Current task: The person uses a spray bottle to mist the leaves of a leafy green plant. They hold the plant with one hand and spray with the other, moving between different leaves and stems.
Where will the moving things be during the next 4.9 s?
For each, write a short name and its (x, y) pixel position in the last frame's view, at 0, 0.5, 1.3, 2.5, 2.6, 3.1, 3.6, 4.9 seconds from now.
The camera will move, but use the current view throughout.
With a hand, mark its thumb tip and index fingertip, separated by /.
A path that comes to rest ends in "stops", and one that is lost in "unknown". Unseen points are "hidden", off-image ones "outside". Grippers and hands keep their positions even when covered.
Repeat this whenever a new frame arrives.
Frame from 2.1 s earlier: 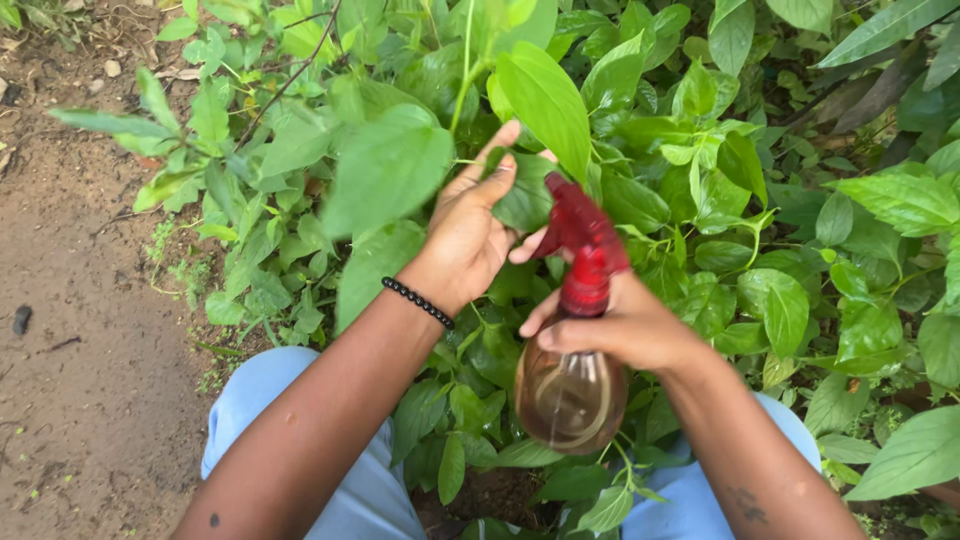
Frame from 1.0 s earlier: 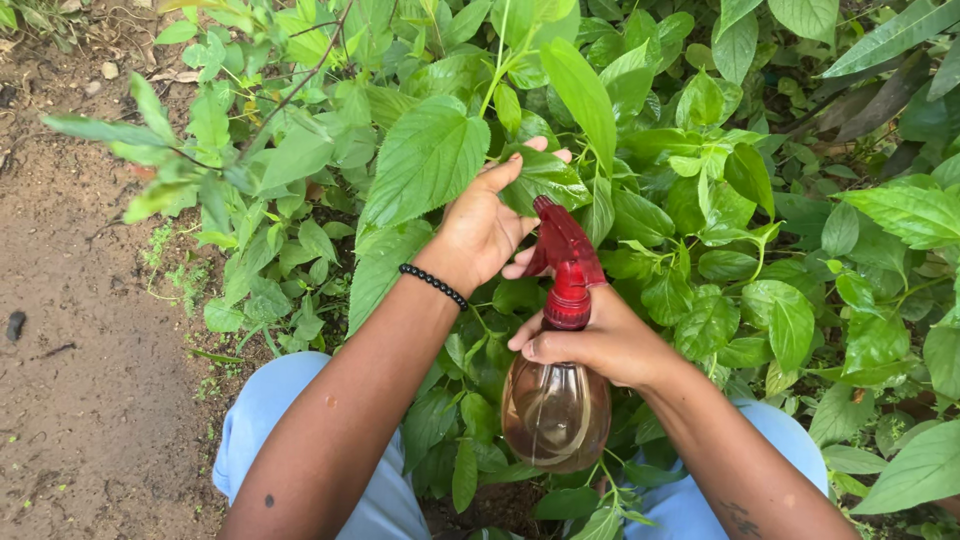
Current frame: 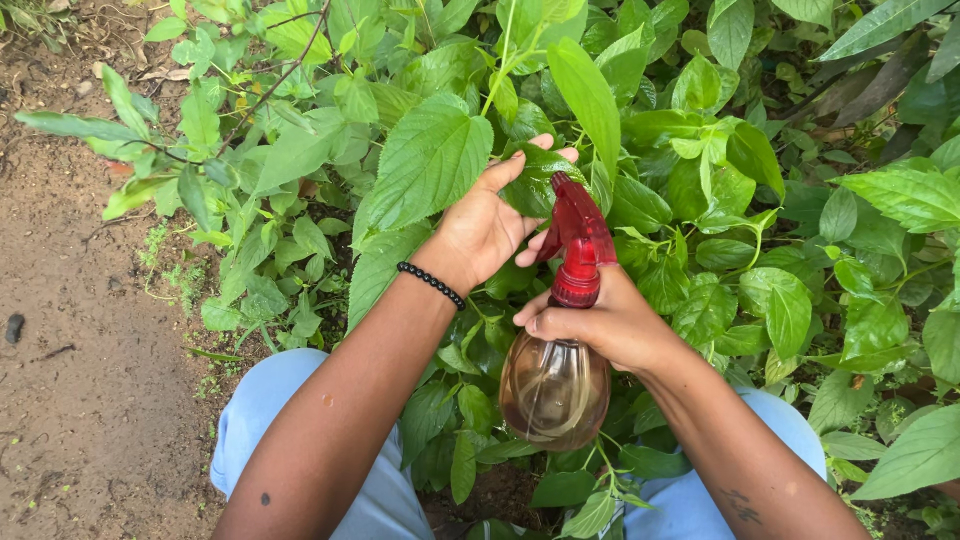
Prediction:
spray bottle with red trigger head: (564, 334) (556, 352) (561, 348) (572, 333) (572, 331) (575, 329) (573, 327) (561, 331)
left hand: (519, 151)/(550, 136) (514, 145)/(549, 131) (494, 133)/(527, 117) (528, 254)/(528, 241) (554, 265)/(567, 229) (526, 259)/(514, 121) (462, 137)/(477, 137) (523, 173)/(524, 167)
right hand: (535, 327)/(527, 252) (531, 348)/(512, 264) (537, 341)/(524, 258) (549, 320)/(543, 248) (550, 319)/(546, 246) (558, 318)/(553, 235) (554, 319)/(548, 230) (528, 335)/(522, 247)

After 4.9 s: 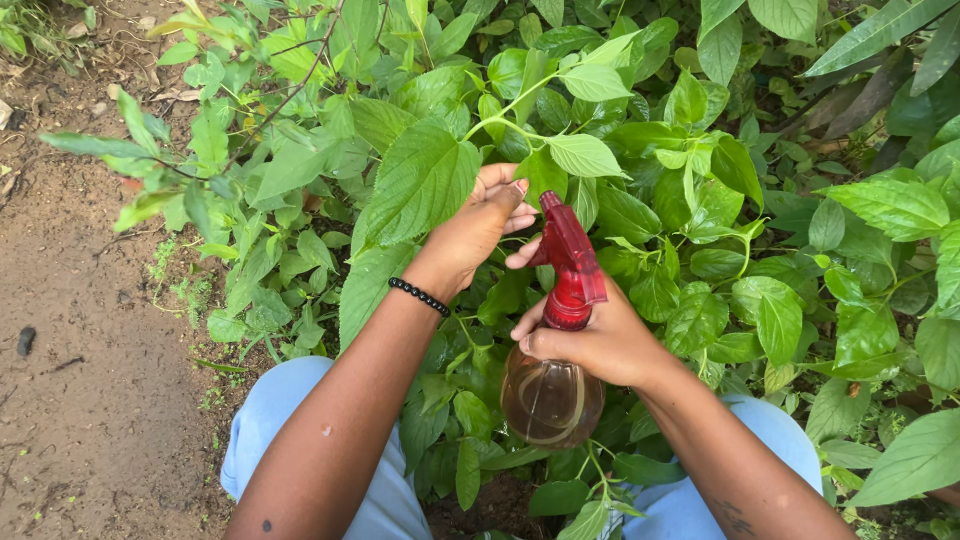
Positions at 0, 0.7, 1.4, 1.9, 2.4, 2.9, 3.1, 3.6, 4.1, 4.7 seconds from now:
left hand: (519, 185)/(521, 179) (509, 176)/(513, 169) (503, 168)/(513, 165) (503, 170)/(511, 167) (508, 174)/(513, 166) (514, 215)/(516, 209) (520, 213)/(522, 202) (451, 236)/(408, 232) (476, 152)/(435, 171) (494, 153)/(491, 136)
right hand: (528, 344)/(520, 258) (532, 349)/(521, 266) (537, 335)/(534, 260) (547, 323)/(544, 250) (544, 322)/(543, 247) (545, 328)/(547, 242) (547, 326)/(552, 238) (555, 319)/(560, 231) stops

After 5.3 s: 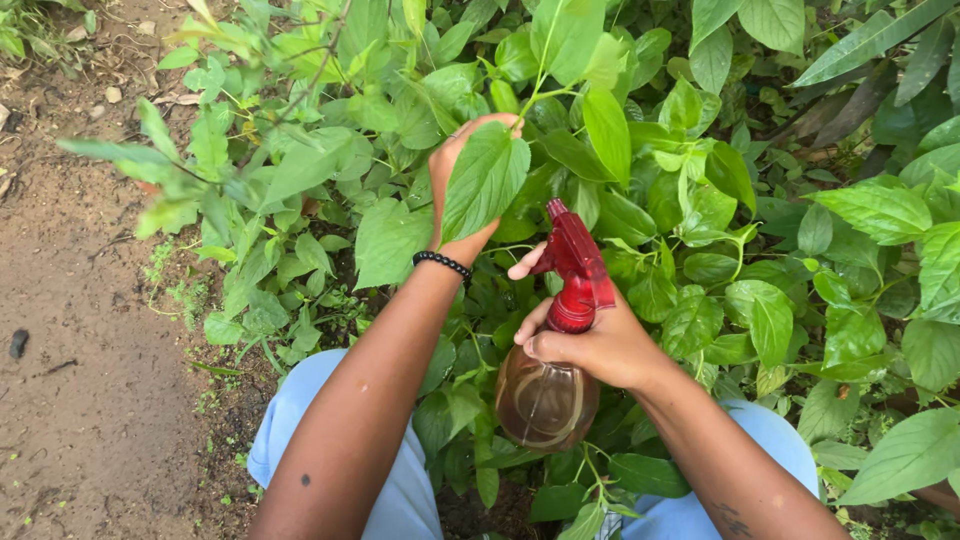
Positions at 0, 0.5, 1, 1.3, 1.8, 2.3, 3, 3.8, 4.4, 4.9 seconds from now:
spray bottle with red trigger head: (559, 342) (558, 343) (559, 345) (557, 348) (557, 356) (556, 364) (552, 372) (559, 355) (558, 357) (561, 348)
left hand: (513, 147)/(515, 121) (524, 154)/(529, 127) (530, 165)/(544, 136) (530, 163)/(542, 132) (531, 164)/(541, 131) (531, 164)/(537, 129) stops
right hand: (536, 345)/(531, 257) (536, 340)/(535, 259) (535, 343)/(530, 261) (534, 351)/(529, 262) (533, 361)/(517, 274) (525, 376)/(506, 294) (524, 385)/(496, 317) (535, 356)/(525, 266) (533, 358)/(521, 273) (537, 347)/(531, 261)

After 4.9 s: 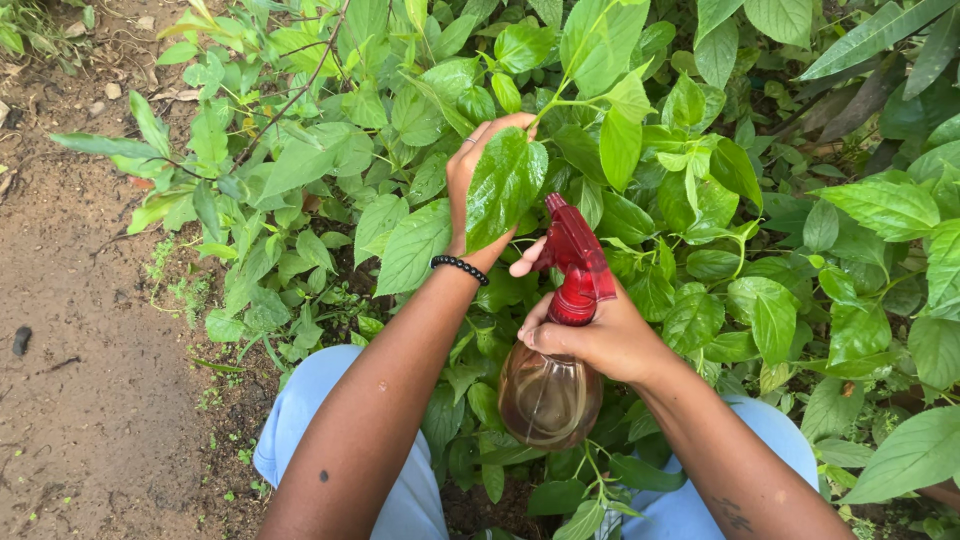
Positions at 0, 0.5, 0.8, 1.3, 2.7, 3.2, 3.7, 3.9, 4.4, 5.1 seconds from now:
spray bottle with red trigger head: (561, 341) (562, 337) (561, 337) (578, 322) (581, 341) (575, 350) (575, 350) (575, 352) (572, 364) (571, 363)
left hand: (526, 150)/(529, 121) (479, 146)/(451, 108) (503, 198)/(497, 168) (492, 179)/(498, 164) (548, 195)/(545, 173) (546, 192)/(543, 189) (542, 200)/(538, 196) (546, 201)/(541, 201) (550, 187)/(551, 168) (549, 187)/(548, 167)
right hand: (538, 340)/(531, 253) (540, 335)/(535, 248) (540, 336)/(535, 249) (558, 322)/(558, 233) (554, 327)/(546, 258) (547, 348)/(527, 268) (548, 351)/(526, 276) (546, 355)/(522, 280) (544, 371)/(517, 295) (542, 368)/(515, 292)

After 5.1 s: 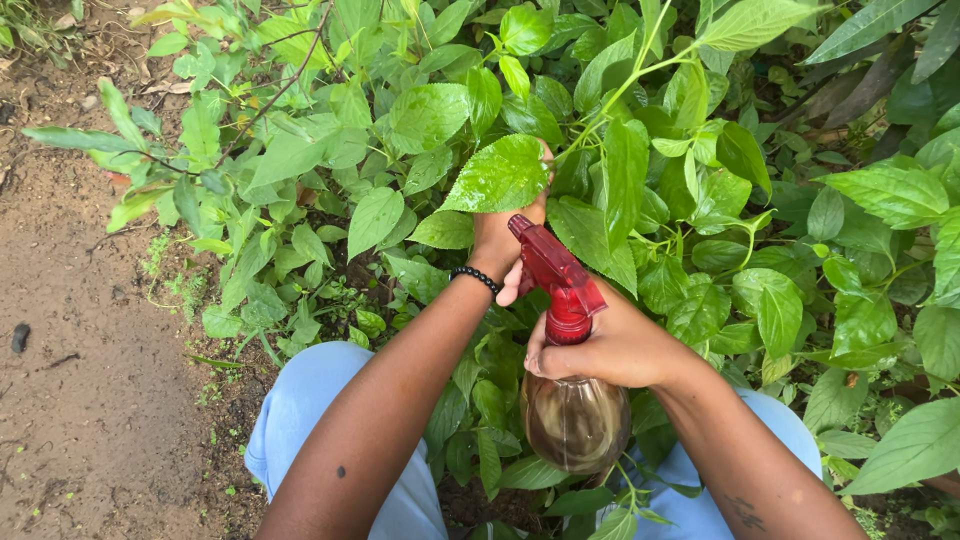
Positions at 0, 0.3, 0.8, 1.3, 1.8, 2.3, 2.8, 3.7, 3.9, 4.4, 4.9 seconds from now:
spray bottle with red trigger head: (571, 360) (573, 359) (576, 356) (577, 353) (580, 329) (644, 268) (644, 261) (631, 241) (629, 240) (548, 227) (515, 241)
left hand: (547, 178)/(546, 158) (542, 178)/(543, 159) (543, 183)/(540, 178) (540, 178)/(538, 171) (525, 165)/(519, 151) (457, 142)/(428, 128) (540, 168)/(482, 90) (671, 159)/(677, 120) (639, 267)/(626, 123) (573, 257)/(560, 100) (553, 239)/(569, 125)
right hand: (541, 365)/(513, 287) (537, 354)/(515, 294) (549, 352)/(523, 288) (548, 341)/(526, 280) (559, 327)/(545, 230) (624, 262)/(661, 173) (619, 247)/(673, 162) (591, 225)/(627, 167) (600, 227)/(641, 144) (588, 186)/(578, 96) (608, 123)/(603, 89)

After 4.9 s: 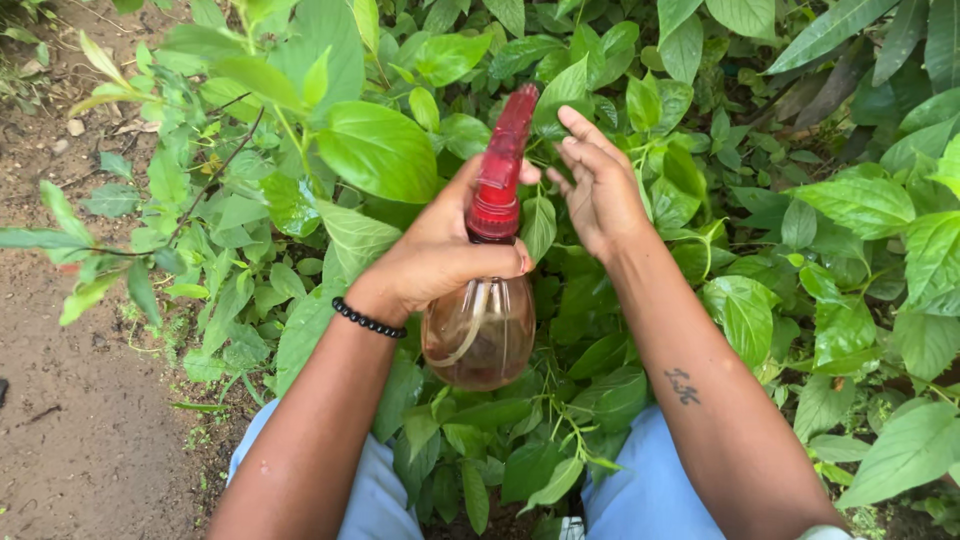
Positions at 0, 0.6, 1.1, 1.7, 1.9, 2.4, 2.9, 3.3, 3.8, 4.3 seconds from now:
spray bottle with red trigger head: (485, 267) (492, 315) (496, 307) (494, 301) (490, 309) (487, 318) (491, 307) (484, 298) (482, 306) (482, 310)
left hand: (520, 263)/(527, 154) (550, 269)/(548, 231) (547, 277)/(548, 213) (547, 261)/(540, 212) (543, 278)/(543, 226) (546, 288)/(543, 244) (539, 272)/(541, 220) (531, 263)/(522, 216) (533, 278)/(535, 226) (536, 292)/(540, 236)
right hand: (570, 144)/(564, 113) (565, 161)/(555, 133) (557, 170)/(548, 140) (554, 174)/(544, 158) (558, 171)/(549, 153) (561, 172)/(548, 147) (544, 178)/(527, 166) (559, 168)/(577, 159) (552, 208)/(548, 195) (567, 205)/(565, 174)

